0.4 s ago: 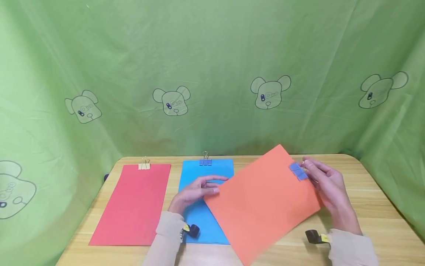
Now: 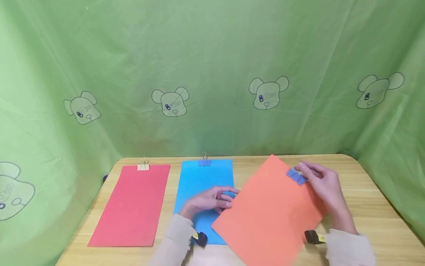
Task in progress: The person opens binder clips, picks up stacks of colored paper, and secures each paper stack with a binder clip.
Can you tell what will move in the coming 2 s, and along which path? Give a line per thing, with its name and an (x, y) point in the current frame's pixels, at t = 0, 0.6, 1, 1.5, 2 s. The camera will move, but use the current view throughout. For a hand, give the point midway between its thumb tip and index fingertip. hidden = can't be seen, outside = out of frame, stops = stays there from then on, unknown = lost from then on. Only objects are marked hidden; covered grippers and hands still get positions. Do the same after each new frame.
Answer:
orange paper stack: (270, 214) (276, 218) (277, 219) (277, 204) hidden
blue binder clip: (296, 176) (296, 181) (288, 179) (268, 162) hidden
left hand: (247, 198) (257, 206) (259, 205) (257, 196) unknown
right hand: (309, 164) (309, 167) (320, 167) (327, 167) unknown

